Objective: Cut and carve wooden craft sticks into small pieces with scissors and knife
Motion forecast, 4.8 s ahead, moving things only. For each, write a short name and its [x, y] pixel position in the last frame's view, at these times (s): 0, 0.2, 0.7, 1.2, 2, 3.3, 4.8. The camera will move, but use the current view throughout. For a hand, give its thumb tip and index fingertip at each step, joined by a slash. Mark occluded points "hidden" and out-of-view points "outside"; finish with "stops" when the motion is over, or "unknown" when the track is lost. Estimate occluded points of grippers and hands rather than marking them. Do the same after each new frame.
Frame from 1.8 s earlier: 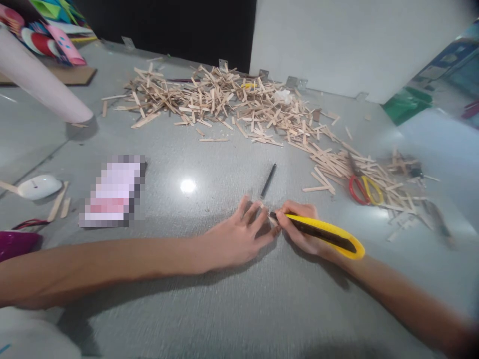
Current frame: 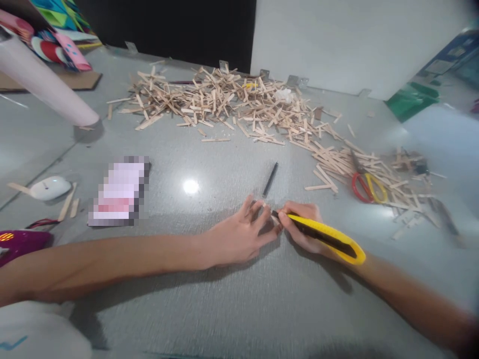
yellow and black utility knife: [323, 234] [323, 229] [334, 217] [313, 212] [285, 222] [281, 227] hidden
small wooden craft stick: [266, 206] [266, 205] [258, 199] [258, 213] [260, 222] stops
left hand: [260, 247]/[281, 225] [260, 246]/[281, 226] [255, 225]/[251, 215] [243, 214]/[246, 220] [252, 221]/[246, 228] [251, 224]/[249, 234] [255, 224]/[247, 229]
right hand: [280, 213]/[287, 227] [278, 211]/[287, 225] [299, 196]/[298, 179] [291, 204]/[294, 181] [287, 223]/[288, 229] [285, 224]/[293, 228] unknown

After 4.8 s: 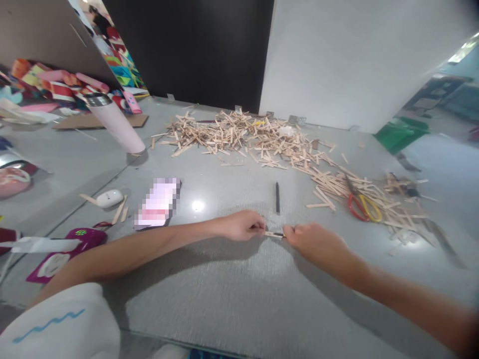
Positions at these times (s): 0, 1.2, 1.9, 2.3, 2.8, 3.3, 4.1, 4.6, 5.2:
small wooden craft stick: [271, 234] [263, 209] [267, 217] [265, 214] [264, 213] [266, 214] [265, 212] [265, 211] [267, 209]
left hand: [264, 235]/[257, 239] [274, 226]/[270, 196] [280, 236]/[275, 212] [276, 230]/[275, 208] [272, 231]/[274, 209] [272, 229]/[274, 212] [272, 229]/[276, 211] [272, 229]/[275, 211] [274, 227]/[273, 198]

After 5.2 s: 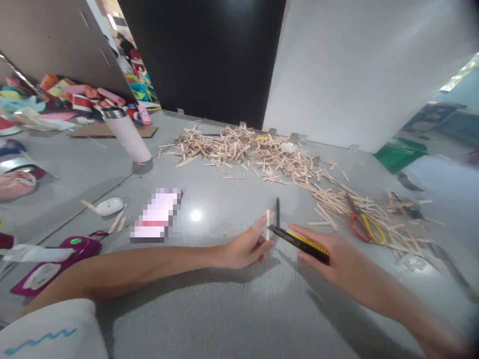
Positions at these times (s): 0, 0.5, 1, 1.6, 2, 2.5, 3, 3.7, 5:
yellow and black utility knife: [301, 244] [303, 246] [302, 246] [297, 247] [294, 247] [293, 246] [279, 245] [283, 244] [295, 245]
small wooden craft stick: [268, 224] [269, 227] [269, 226] [266, 225] [265, 223] [264, 223] [260, 219] [260, 222] [266, 224]
left hand: [275, 244]/[274, 213] [272, 247]/[274, 216] [273, 247]/[275, 217] [273, 244]/[274, 217] [272, 241]/[272, 216] [271, 241]/[272, 217] [269, 236]/[271, 220] [269, 241]/[271, 220] [272, 241]/[274, 217]
right hand: [296, 250]/[279, 229] [298, 250]/[281, 233] [297, 251]/[281, 233] [293, 251]/[276, 231] [292, 250]/[277, 231] [291, 252]/[278, 232] [287, 249]/[275, 228] [287, 246]/[273, 227] [292, 250]/[274, 229]

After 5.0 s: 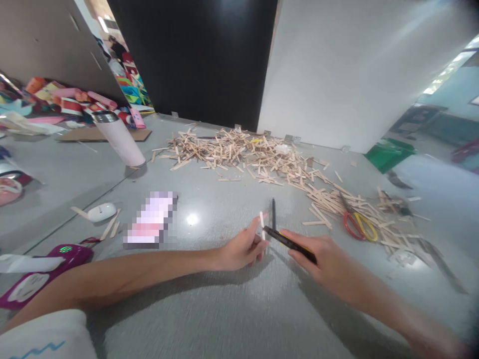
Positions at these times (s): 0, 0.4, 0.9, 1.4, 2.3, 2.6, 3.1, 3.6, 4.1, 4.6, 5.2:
yellow and black utility knife: [291, 245] [292, 245] [292, 246] [292, 247] [273, 241] [275, 238] [273, 241] [288, 246] [285, 244] [275, 240] [274, 242]
small wooden craft stick: [262, 225] [262, 225] [262, 225] [261, 226] [252, 217] [252, 219] [254, 218] [259, 226] [258, 224] [249, 220] [251, 221]
left hand: [269, 242]/[270, 218] [270, 243]/[271, 220] [270, 243]/[271, 219] [269, 242]/[269, 217] [263, 235]/[261, 210] [264, 236]/[262, 212] [263, 236]/[260, 211] [266, 242]/[265, 216] [265, 241]/[266, 217] [260, 237]/[256, 217] [260, 233]/[257, 213]
right hand: [288, 250]/[270, 230] [289, 251]/[272, 231] [288, 252]/[271, 231] [292, 255]/[273, 229] [285, 248]/[272, 226] [286, 249]/[270, 229] [282, 255]/[268, 229] [287, 258]/[276, 240] [290, 251]/[287, 259] [276, 246]/[266, 243] [276, 246]/[266, 235]

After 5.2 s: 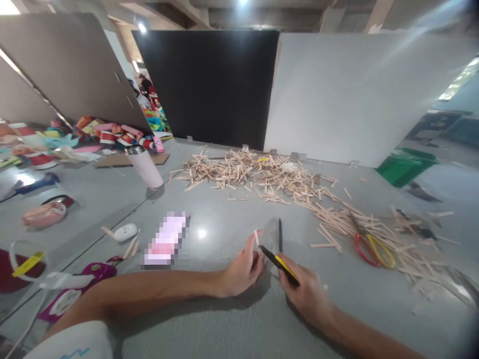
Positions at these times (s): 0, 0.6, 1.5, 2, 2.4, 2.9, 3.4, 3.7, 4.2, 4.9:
yellow and black utility knife: [281, 265] [281, 264] [281, 263] [281, 260] [285, 266] [294, 272] [299, 263] [299, 267] [295, 264] [296, 265]
small wooden craft stick: [257, 241] [258, 239] [258, 237] [257, 235] [264, 240] [268, 246] [270, 245] [270, 248] [268, 243] [269, 248]
left hand: [266, 255]/[263, 234] [266, 256]/[264, 232] [267, 255]/[264, 232] [268, 254]/[265, 230] [271, 262]/[270, 230] [272, 265]/[274, 234] [270, 258]/[275, 233] [272, 257]/[277, 240] [275, 260]/[274, 232] [276, 266]/[272, 231]
right hand: [283, 270]/[273, 257] [283, 269]/[274, 257] [283, 268]/[274, 257] [282, 266]/[273, 248] [289, 272]/[277, 250] [291, 277]/[276, 254] [304, 276]/[284, 250] [302, 276]/[281, 257] [299, 270]/[280, 250] [294, 273]/[274, 255]

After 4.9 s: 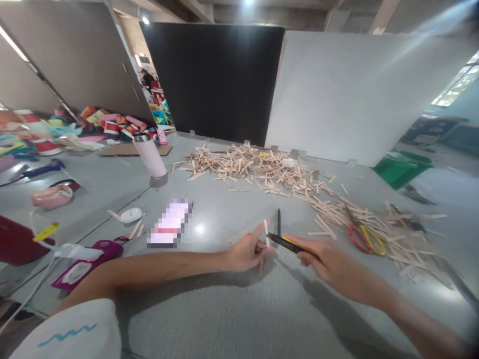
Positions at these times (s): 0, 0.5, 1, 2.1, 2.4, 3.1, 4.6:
yellow and black utility knife: [292, 246] [286, 246] [300, 257] hidden hidden [317, 247] [300, 239]
small wooden craft stick: [267, 233] [264, 228] [270, 240] [254, 252] [262, 253] [257, 216] [257, 199]
metal knife blade: hidden hidden hidden [276, 255] [285, 260] [274, 224] [271, 213]
left hand: [273, 249]/[270, 218] [272, 249]/[270, 218] [274, 257]/[277, 228] [274, 269]/[264, 265] [275, 263]/[267, 260] [271, 222]/[263, 222] [265, 207]/[258, 211]
right hand: [290, 253]/[272, 238] [294, 257]/[275, 239] [297, 261]/[285, 255] unknown

